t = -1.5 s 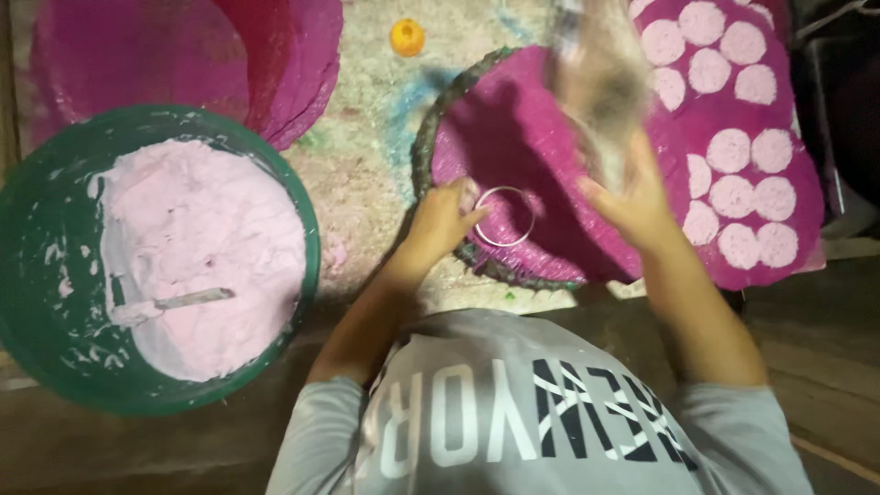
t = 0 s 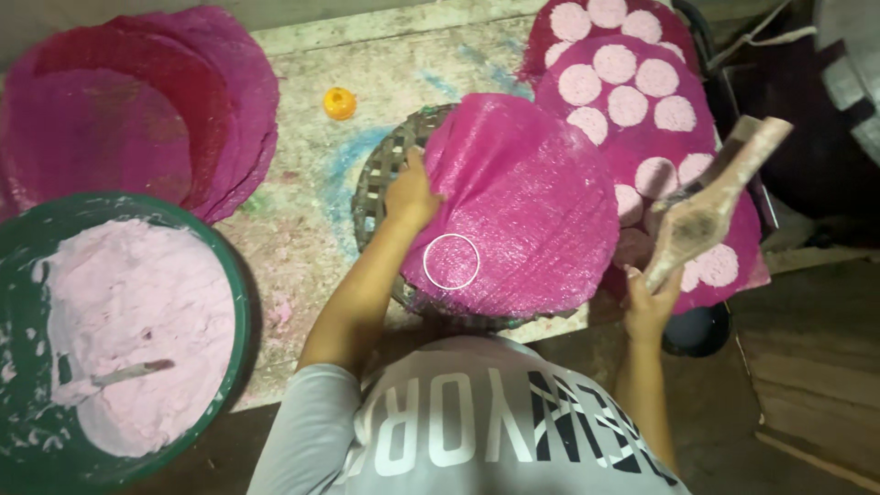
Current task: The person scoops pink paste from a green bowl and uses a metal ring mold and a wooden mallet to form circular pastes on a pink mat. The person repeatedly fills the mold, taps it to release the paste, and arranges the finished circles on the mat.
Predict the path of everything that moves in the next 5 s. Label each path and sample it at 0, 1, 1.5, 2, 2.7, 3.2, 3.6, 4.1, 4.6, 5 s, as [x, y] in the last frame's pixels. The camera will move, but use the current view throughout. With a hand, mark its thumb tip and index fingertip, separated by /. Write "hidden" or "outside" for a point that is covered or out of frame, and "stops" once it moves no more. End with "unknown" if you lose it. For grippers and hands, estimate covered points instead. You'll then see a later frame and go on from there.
wooden press plunger with white piston: [701, 224] [660, 215] [669, 219] [611, 213] [434, 195] [434, 195] [434, 195] [434, 195] [434, 195] [505, 161]
wooden press base with brass cylinder: [681, 203] [629, 198] [639, 201] [589, 202] [456, 156] [456, 156] [456, 156] [456, 156] [447, 164] [519, 148]
round pink mat: [516, 206] [431, 178] [424, 177] [431, 180] [429, 177] [428, 179] [432, 171] [434, 188] [424, 181] [425, 180]
flat bamboo strip: hidden [509, 286] [509, 286] [509, 286] [509, 286] [570, 314] [619, 358] hidden hidden hidden
left hand: [444, 195]/[418, 155] [433, 238]/[429, 209] [486, 272]/[478, 245] [495, 278]/[494, 256] [350, 247]/[347, 235] [352, 241]/[346, 226] [373, 244]/[365, 223] [384, 249]/[366, 227] [449, 292]/[459, 242] [449, 281]/[460, 260]
right hand: [631, 271]/[668, 246] [605, 270]/[639, 237] [609, 273]/[651, 242] [569, 273]/[609, 242] [545, 242]/[569, 227] [660, 342]/[656, 352] [715, 394]/[706, 394] [718, 386]/[697, 380] [460, 240]/[476, 153] [512, 231]/[547, 153]

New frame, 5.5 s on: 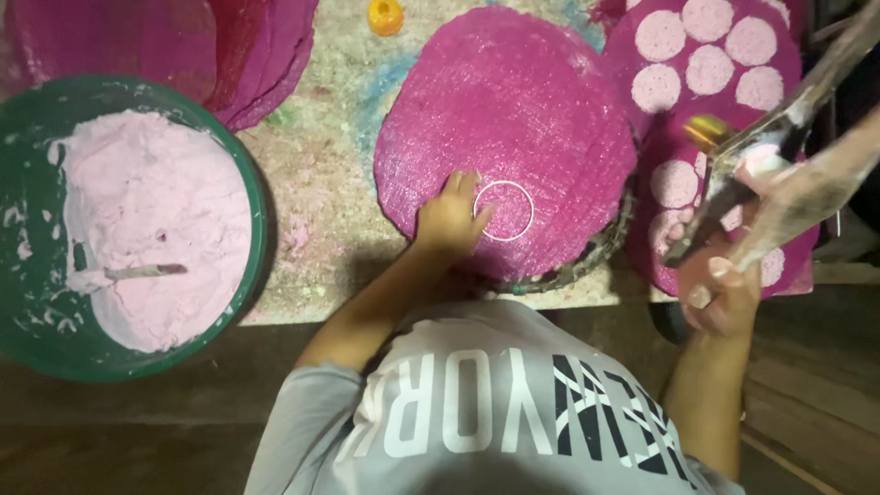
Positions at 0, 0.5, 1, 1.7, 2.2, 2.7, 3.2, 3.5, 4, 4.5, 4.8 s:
wooden press plunger with white piston: [804, 193] [569, 208] [532, 176] [529, 168] [547, 171] [531, 160] [670, 164] [723, 184] [603, 151] [461, 144] [469, 155]
wooden press base with brass cylinder: [743, 158] [507, 229] [489, 190] [491, 180] [508, 190] [497, 176] [613, 158] [664, 166] [554, 158] [432, 166] [441, 179]
ring mold: [503, 210] [503, 210] [503, 210] [503, 210] [503, 210] [503, 210] [500, 211] [475, 178] [447, 173] [461, 183] [461, 183]
left hand: [492, 209]/[479, 180] [400, 106]/[492, 74] [387, 106]/[409, 106] [411, 85]/[423, 94] [429, 99]/[444, 105] [414, 80]/[432, 87] [503, 247]/[504, 165] [477, 216]/[458, 138] [467, 165]/[434, 84] [310, 97]/[347, 111] [338, 117]/[366, 132]
right hand: [717, 266]/[740, 192] [613, 254]/[559, 253] [576, 191]/[580, 243] [556, 188]/[563, 207] [577, 188]/[593, 236] [564, 179]/[572, 208] [684, 236]/[616, 214] [730, 250]/[664, 200] [625, 211]/[579, 204] [483, 153]/[504, 168] [488, 161]/[516, 187]

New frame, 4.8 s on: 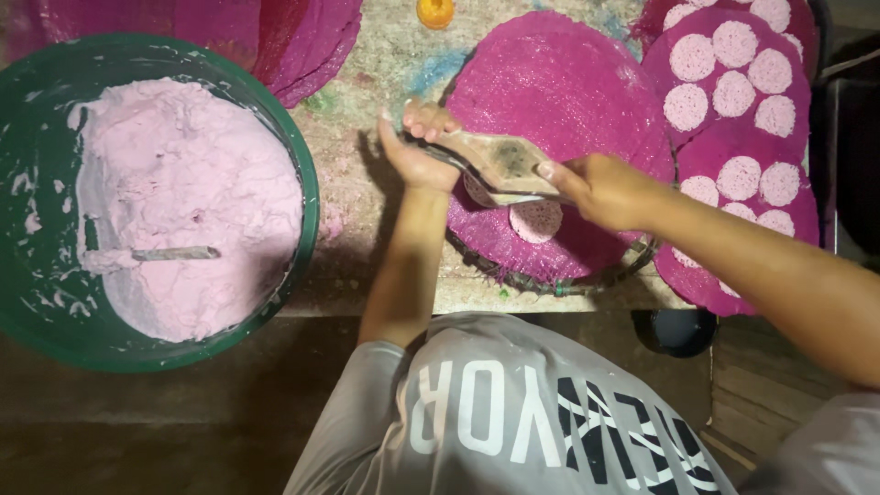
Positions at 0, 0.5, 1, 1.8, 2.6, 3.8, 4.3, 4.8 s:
wooden press plunger with white piston: [505, 158] [489, 145] [553, 132] [450, 413] [373, 203] outside outside outside
wooden press base with brass cylinder: [488, 182] [478, 168] [512, 164] [131, 392] [287, 272] outside outside outside
wooden-handled spatula knife: [173, 253] [173, 253] [173, 253] [173, 253] [173, 253] [173, 253] [173, 253] [116, 215]
left hand: [378, 108]/[407, 127] [358, 86]/[391, 105] [427, 89]/[449, 113] [142, 485]/[217, 444] [319, 315]/[322, 279] [15, 212]/[4, 194] outside outside
right hand: [542, 167]/[558, 194] [527, 161]/[538, 167] [602, 214]/[628, 175] [511, 415]/[530, 390] [456, 365]/[430, 398] [313, 181]/[317, 179] [294, 255]/[289, 239] [154, 229]/[157, 205]

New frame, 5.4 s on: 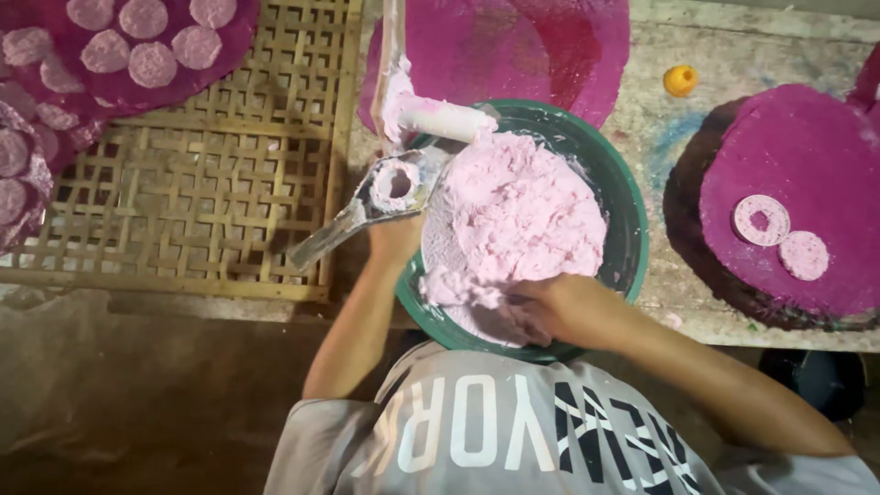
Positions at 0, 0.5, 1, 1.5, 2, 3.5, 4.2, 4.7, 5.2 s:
wooden press plunger with white piston: [403, 107] [535, 175] [523, 177] [533, 160] [478, 94] outside outside [866, 206] [870, 205]
wooden press base with brass cylinder: [396, 186] [497, 235] [475, 236] [480, 226] [462, 188] [803, 310] outside [827, 219] [820, 212]
wooden-handled spatula knife: [506, 292] [555, 221] [545, 245] [536, 235] [502, 154] [510, 325] stops
left hand: [423, 186]/[410, 167] [515, 244]/[505, 188] [502, 239]/[505, 219] [513, 237]/[508, 193] [485, 184]/[457, 143] [822, 351]/[832, 325] outside [754, 130]/[774, 135] [752, 125]/[786, 124]
right hand: [533, 313]/[510, 292] [613, 231]/[595, 227] [614, 274]/[599, 251] [590, 259]/[586, 246] [554, 212]/[538, 169] outside outside outside outside/[864, 263]

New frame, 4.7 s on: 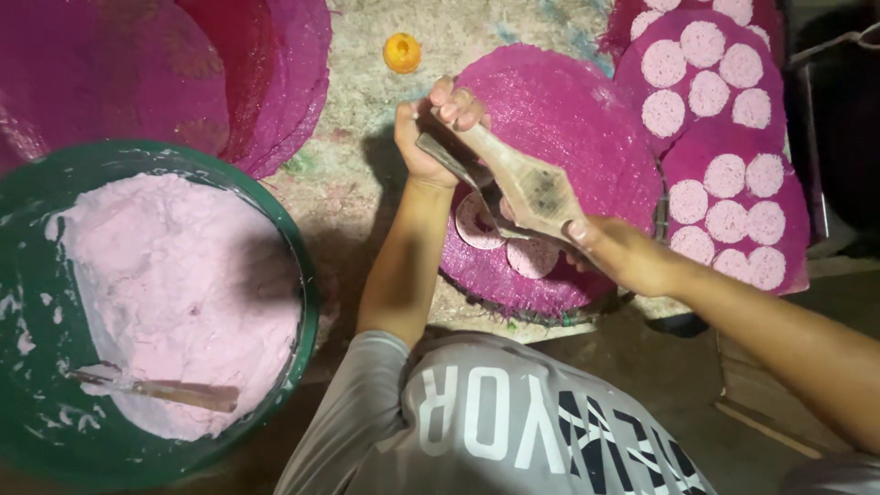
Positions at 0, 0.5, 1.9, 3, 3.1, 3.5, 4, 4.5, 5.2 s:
wooden press plunger with white piston: [536, 188] [545, 184] [750, 285] [664, 245] [608, 227] [547, 197] [522, 197] [500, 190] [517, 183]
wooden press base with brass cylinder: [502, 206] [501, 195] [692, 248] [612, 226] [551, 232] [504, 220] [493, 218] [473, 208] [491, 201]
ring mold: [483, 220] [483, 220] [488, 169] [481, 215] stops
round pink mat: [543, 179] [543, 179] [543, 179] [525, 178] [538, 177] stops
left hand: [412, 101]/[433, 107] [426, 86]/[460, 85] [486, 213]/[466, 123] [494, 239]/[479, 191] [466, 174]/[480, 128] [418, 107]/[436, 119] [406, 121]/[424, 132] [392, 98]/[406, 113] [413, 97]/[428, 109]
right hand: [579, 225]/[574, 264] [581, 222]/[557, 241] [724, 342]/[659, 278] [660, 303]/[610, 271] [630, 278]/[576, 275] [588, 217]/[572, 266] [557, 218]/[571, 264] [532, 216]/[534, 244] [548, 206]/[548, 220]

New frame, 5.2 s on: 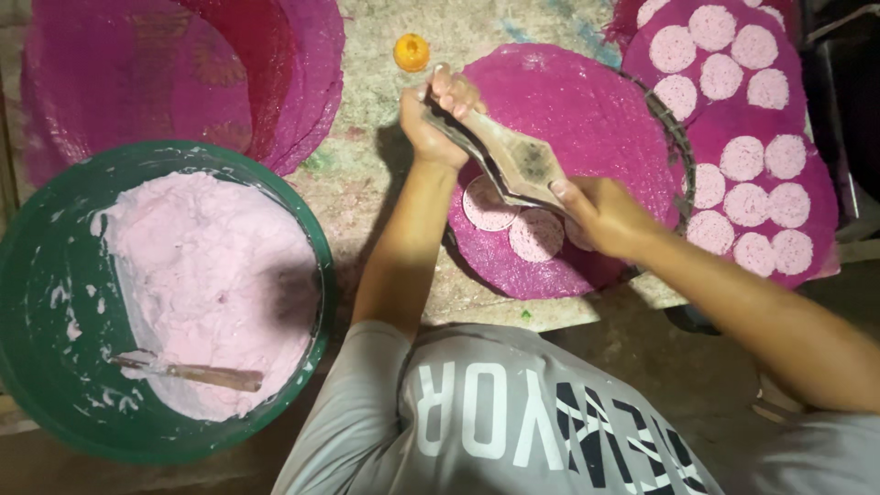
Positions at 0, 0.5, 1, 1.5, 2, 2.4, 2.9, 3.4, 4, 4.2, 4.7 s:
wooden press plunger with white piston: [525, 162] [652, 191] [727, 218] [450, 481] outside [36, 357] outside outside [36, 277] [68, 271] outside
wooden press base with brass cylinder: [500, 182] [600, 184] [675, 209] [396, 428] outside [18, 413] outside outside [31, 343] [51, 347] outside
ring mold: [491, 202] [492, 202] [491, 118] [469, 102] stops
wooden-handled spatula knife: [195, 373] [195, 373] [195, 373] [195, 373] [195, 373] [166, 362] [129, 349] [171, 394] outside outside outside
left hand: [421, 83]/[436, 94] [489, 239]/[481, 156] [521, 176]/[519, 61] [403, 488]/[447, 415] [102, 492]/[151, 449] [5, 444]/[40, 407] outside outside [79, 352]/[16, 296] [78, 356]/[29, 302] outside
right hand: [556, 184]/[559, 199] [664, 256]/[603, 242] [703, 280]/[658, 264] [496, 485]/[491, 372] outside [55, 287]/[2, 315] [168, 359]/[151, 339] [205, 399]/[175, 391] [48, 396]/[19, 370] [48, 457]/[11, 425] [13, 451]/outside

